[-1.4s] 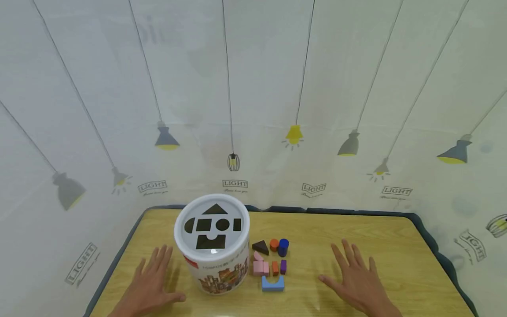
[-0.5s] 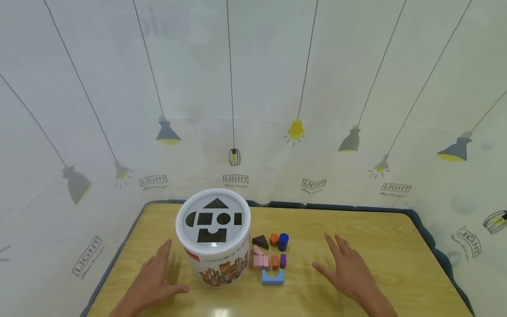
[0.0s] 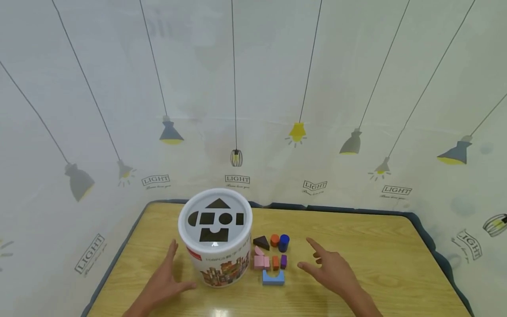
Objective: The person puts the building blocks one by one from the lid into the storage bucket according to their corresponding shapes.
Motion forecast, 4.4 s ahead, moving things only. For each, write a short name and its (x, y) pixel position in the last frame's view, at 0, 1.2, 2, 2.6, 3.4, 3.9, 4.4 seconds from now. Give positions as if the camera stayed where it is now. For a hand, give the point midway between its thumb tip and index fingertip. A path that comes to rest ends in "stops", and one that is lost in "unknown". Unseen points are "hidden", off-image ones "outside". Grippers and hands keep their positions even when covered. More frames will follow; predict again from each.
light blue arch block: (273, 279) (273, 279) (271, 278) (272, 278) (269, 273) (264, 264) (263, 258)
left hand: (190, 253) (201, 250) (207, 252) stops
right hand: (300, 246) (272, 273) (269, 275) (269, 274) (267, 267) (263, 262) (262, 253)

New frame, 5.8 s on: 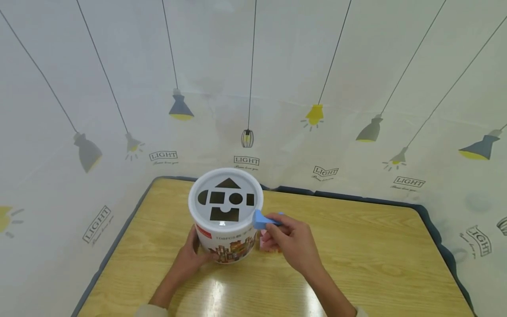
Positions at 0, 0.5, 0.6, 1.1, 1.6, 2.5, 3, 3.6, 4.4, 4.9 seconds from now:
light blue arch block: (265, 221) (252, 217) (249, 218) (239, 215) (232, 212) (222, 212) (223, 212) hidden hidden hidden
right hand: (264, 219) (251, 215) (249, 215) (239, 214) (232, 210) (222, 210) (222, 210) (225, 208) (254, 200) (271, 201)

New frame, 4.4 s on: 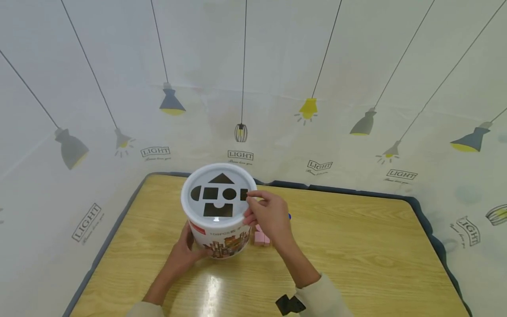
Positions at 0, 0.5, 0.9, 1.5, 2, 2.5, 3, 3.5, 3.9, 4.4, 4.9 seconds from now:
purple rectangular block: (283, 238) (283, 238) (283, 238) hidden hidden (284, 236) (284, 235) (284, 236) (283, 233) (277, 229) (266, 222)
right hand: (248, 195) (265, 196) (275, 206) (280, 217) (280, 224) (280, 230) (280, 231) (281, 232) (280, 229) (273, 224) (263, 219)

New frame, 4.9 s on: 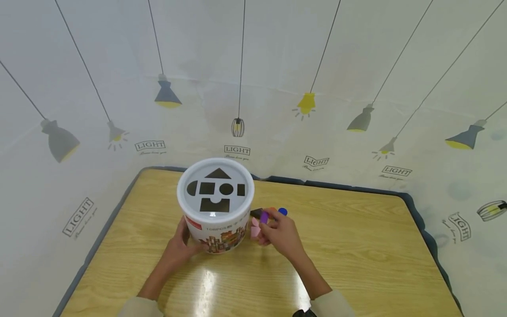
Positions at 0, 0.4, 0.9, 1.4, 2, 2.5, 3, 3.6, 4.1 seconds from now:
purple rectangular block: (264, 217) (259, 214) (263, 204) (259, 193) (247, 186) (243, 183) hidden hidden hidden
right hand: (260, 215) (256, 211) (260, 202) (255, 192) (243, 186) (240, 184) (237, 184) (247, 179) (262, 183)

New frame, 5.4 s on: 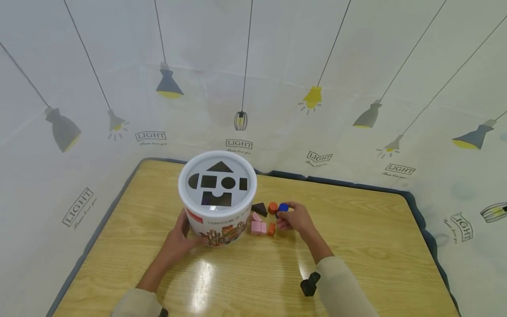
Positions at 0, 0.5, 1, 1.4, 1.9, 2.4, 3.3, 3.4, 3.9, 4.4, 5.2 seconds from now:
dark blue cylinder block: (283, 210) (282, 209) (276, 203) (272, 199) (267, 195) (265, 193) (265, 185) (265, 184) (261, 179) (251, 176) (235, 175)
right hand: (279, 206) (278, 206) (272, 200) (268, 198) (263, 194) (261, 191) (260, 183) (261, 182) (258, 177) (250, 173) (234, 173)

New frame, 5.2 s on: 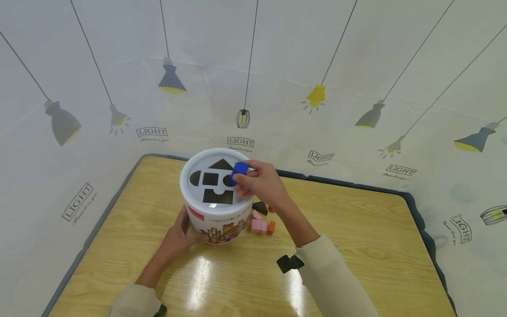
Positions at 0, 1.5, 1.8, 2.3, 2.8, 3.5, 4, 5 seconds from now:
right hand: (236, 171) (236, 170) (247, 170) (264, 178) (269, 197) (271, 216) stops

